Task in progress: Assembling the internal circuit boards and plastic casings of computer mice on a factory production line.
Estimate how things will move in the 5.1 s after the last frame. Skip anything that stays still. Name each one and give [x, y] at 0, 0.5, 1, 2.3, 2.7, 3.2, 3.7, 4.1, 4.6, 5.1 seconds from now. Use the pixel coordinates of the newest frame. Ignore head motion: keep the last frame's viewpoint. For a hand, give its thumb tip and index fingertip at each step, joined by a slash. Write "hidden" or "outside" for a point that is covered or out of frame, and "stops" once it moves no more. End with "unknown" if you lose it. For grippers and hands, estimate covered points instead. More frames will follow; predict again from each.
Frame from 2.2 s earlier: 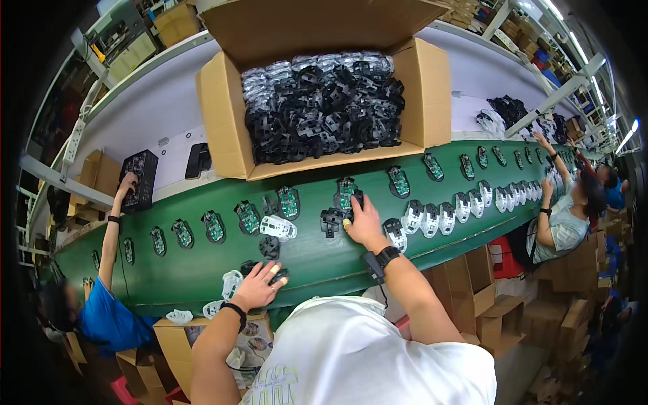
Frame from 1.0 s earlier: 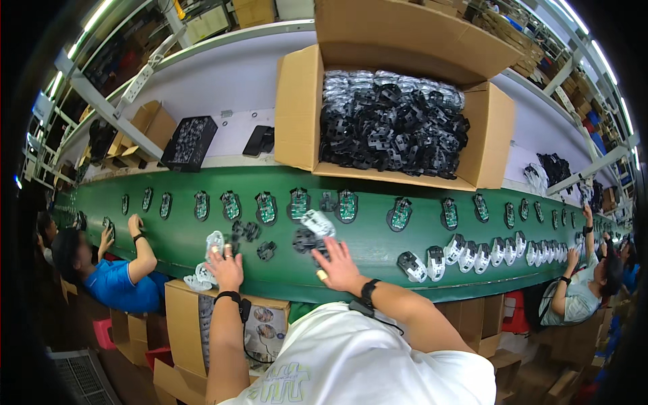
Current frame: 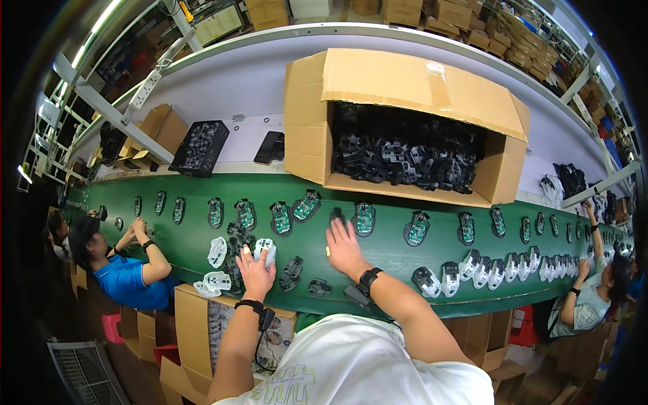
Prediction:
white mouse shell: [265, 250] [299, 252] [337, 274] [332, 313] [334, 292] [387, 262] stops
white mouse shell: [217, 281] [217, 281] [217, 281] [217, 281] [217, 281] [205, 274] [218, 257] [304, 326] [287, 307] [290, 304]
black plastic mouse insert: [337, 217] [366, 272] [360, 275] [349, 322] [339, 286] [387, 252] stops
black plastic mouse insert: [320, 288] [320, 288] hidden hidden hidden [321, 281] [358, 272] [359, 272] [305, 303] [316, 299]
left hand: [271, 265]/[263, 248] [307, 266]/[285, 243] [333, 294]/[335, 264] [330, 311]/[333, 304] [341, 287]/[334, 275] [224, 281]/[214, 260] [215, 262]/[210, 256] [308, 318]/[312, 302] [299, 302]/[297, 285] [304, 301]/[300, 286]
right hand: [330, 247]/[328, 231] [370, 267]/[367, 261] [355, 280]/[359, 266] [342, 321]/[351, 300] [349, 292]/[346, 281] [331, 295]/[322, 282] [360, 279]/[360, 276] [359, 287]/[357, 266] [307, 323]/[305, 289] [313, 300]/[309, 281]

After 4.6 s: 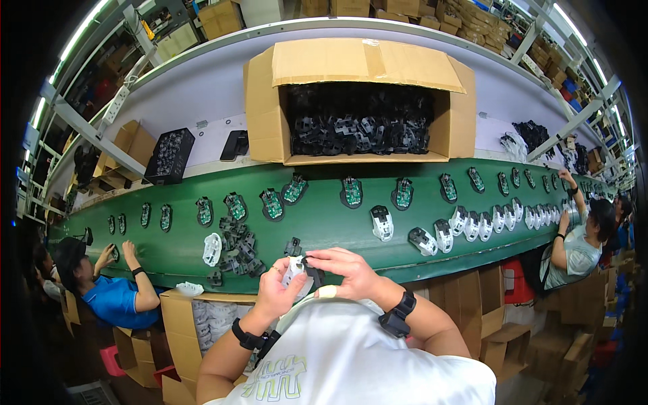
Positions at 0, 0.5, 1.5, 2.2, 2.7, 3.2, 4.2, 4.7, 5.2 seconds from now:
white mouse shell: [297, 276] [300, 271] [302, 277] [298, 271] [339, 229] stops
white mouse shell: [213, 249] [213, 249] [213, 249] [213, 249] [220, 237] [204, 239] [238, 239] [246, 259] [258, 257]
black plastic mouse insert: [313, 273] [323, 267] [315, 274] [308, 274] [340, 218] stops
black plastic mouse insert: [294, 247] [294, 247] [294, 247] [294, 247] [294, 247] [306, 232] [261, 237] [270, 256] [269, 262]
left hand: [305, 277]/[299, 262] [310, 274]/[302, 261] [324, 293]/[295, 241] [300, 258]/[300, 261] [227, 240]/[217, 229] [207, 239]/[203, 239] [244, 258]/[230, 222] [261, 266]/[248, 239] [270, 265]/[264, 244]
right hand: [318, 296]/[310, 259] [320, 270]/[313, 249] [308, 293]/[305, 270] [310, 278]/[308, 266] [324, 248]/[320, 237] [303, 245]/[305, 235] [263, 249]/[264, 233] [265, 265]/[258, 257] [272, 274]/[270, 245]

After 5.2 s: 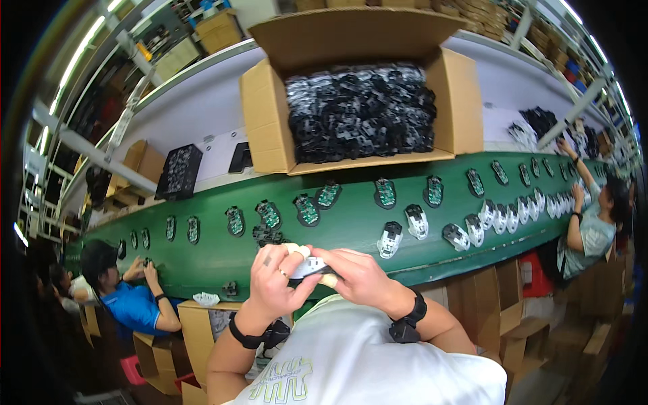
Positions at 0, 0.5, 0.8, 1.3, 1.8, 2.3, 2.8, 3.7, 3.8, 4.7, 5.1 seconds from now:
white mouse shell: [307, 267] [293, 268] [387, 243] [391, 237] stops
white mouse shell: [207, 299] [207, 299] [207, 299] [214, 293] [220, 289] [246, 266] [274, 239] [281, 266] [279, 271] [276, 277] [340, 239]
black plastic mouse insert: [320, 271] [307, 271] [351, 250] [394, 227] stops
black plastic mouse insert: [332, 266] [332, 266] [332, 266] [333, 257] [333, 256] [332, 254] [315, 232] [304, 261] [302, 265] [288, 280] [340, 230]
left hand: [314, 273]/[308, 253] [311, 274]/[295, 252] [265, 270]/[246, 254] [211, 295]/[208, 290] [223, 281]/[211, 282] [249, 264]/[244, 258] [277, 246]/[269, 220] [265, 262]/[281, 244] [263, 269]/[280, 250] [279, 277]/[277, 269] [255, 237]/[253, 232]
right hand: [317, 283]/[313, 253] [322, 277]/[315, 264] [376, 220]/[374, 209] [334, 264]/[330, 252] [324, 251]/[325, 229] [333, 267]/[331, 250] [321, 235]/[317, 217] [294, 270]/[287, 253] [291, 274]/[286, 257] [297, 286]/[294, 275] [349, 231]/[352, 227]

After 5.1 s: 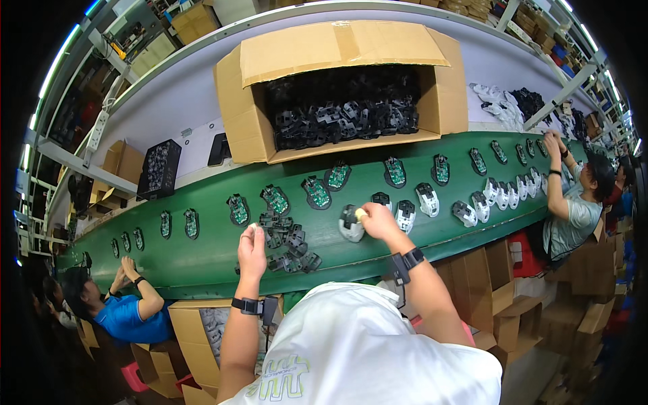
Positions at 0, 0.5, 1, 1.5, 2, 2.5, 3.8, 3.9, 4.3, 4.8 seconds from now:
white mouse shell: [350, 224] [363, 215] stops
black plastic mouse insert: [350, 215] [362, 204] stops
left hand: [259, 229]/[256, 224] [254, 328]/[256, 325] [246, 331]/[247, 328] [280, 340]/[281, 338] [283, 339]/[283, 338] [282, 344]/[279, 342] [280, 339]/[278, 336] [280, 339]/[277, 336] [262, 319]/[261, 319] [228, 312]/[219, 310]
right hand: [360, 216]/[361, 211] [397, 297]/[396, 295] [397, 346]/[394, 322] [400, 342]/[400, 332] [394, 331]/[395, 323] [392, 325]/[392, 319] [390, 317]/[389, 315] [392, 322]/[391, 321] [402, 293]/[405, 290] [315, 279]/[319, 261]

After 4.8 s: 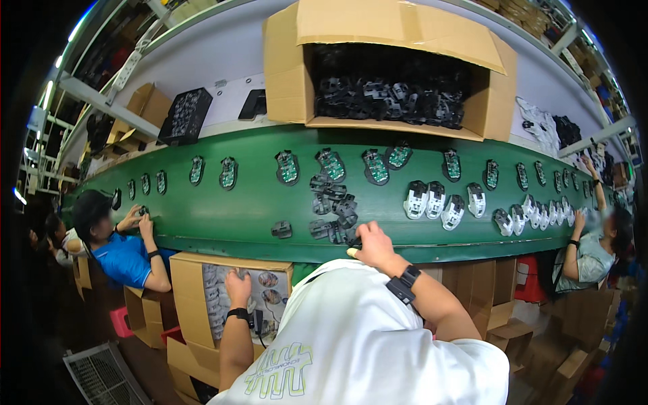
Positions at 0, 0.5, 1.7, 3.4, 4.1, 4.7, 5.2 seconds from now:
white mouse shell: hidden hidden [294, 232] [344, 238] [406, 220] stops
black plastic mouse insert: [355, 240] [356, 227] [332, 227] [349, 229] [412, 212] stops
pile of black plastic inserts: [333, 210] [333, 210] [333, 210] [333, 210] [329, 226] [266, 203] [266, 205]
left hand: [246, 272]/[236, 269] [239, 275]/[236, 275] [287, 218]/[290, 211] [346, 214]/[336, 220] [321, 252]/[322, 215] [264, 238]/[236, 222] [279, 239]/[248, 219]
right hand: [353, 253]/[359, 235] [355, 236]/[361, 218] [332, 243]/[335, 209] [360, 232]/[354, 225] [336, 254]/[329, 216] [287, 222]/[286, 191] [296, 246]/[278, 217]

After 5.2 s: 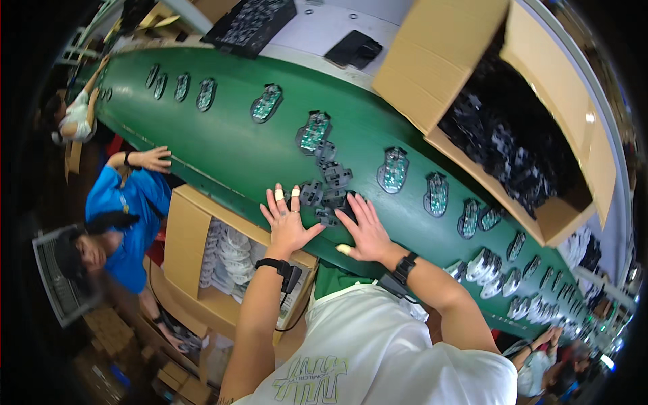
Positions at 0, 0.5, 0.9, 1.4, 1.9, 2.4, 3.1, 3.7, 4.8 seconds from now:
pile of black plastic inserts: [328, 189] [326, 193] [282, 191] [302, 195] stops
stack of white mouse shells: hidden hidden hidden [242, 260] [242, 260] [242, 260] [242, 242] [239, 244] [226, 135]
left hand: [321, 227]/[293, 188] [332, 231]/[305, 190] [288, 227]/[260, 211] [303, 267]/[289, 252] [298, 258]/[286, 245] [320, 259]/[312, 246] [263, 244]/[243, 247] [251, 273]/[217, 255] [266, 279]/[261, 273]
right hand: [341, 249]/[337, 211] [339, 227]/[328, 193] [309, 235]/[297, 202] [402, 298]/[398, 271] [401, 295]/[400, 266] [407, 288]/[410, 262] [255, 232]/[244, 207] [272, 253]/[266, 225] [315, 78]/[328, 63]

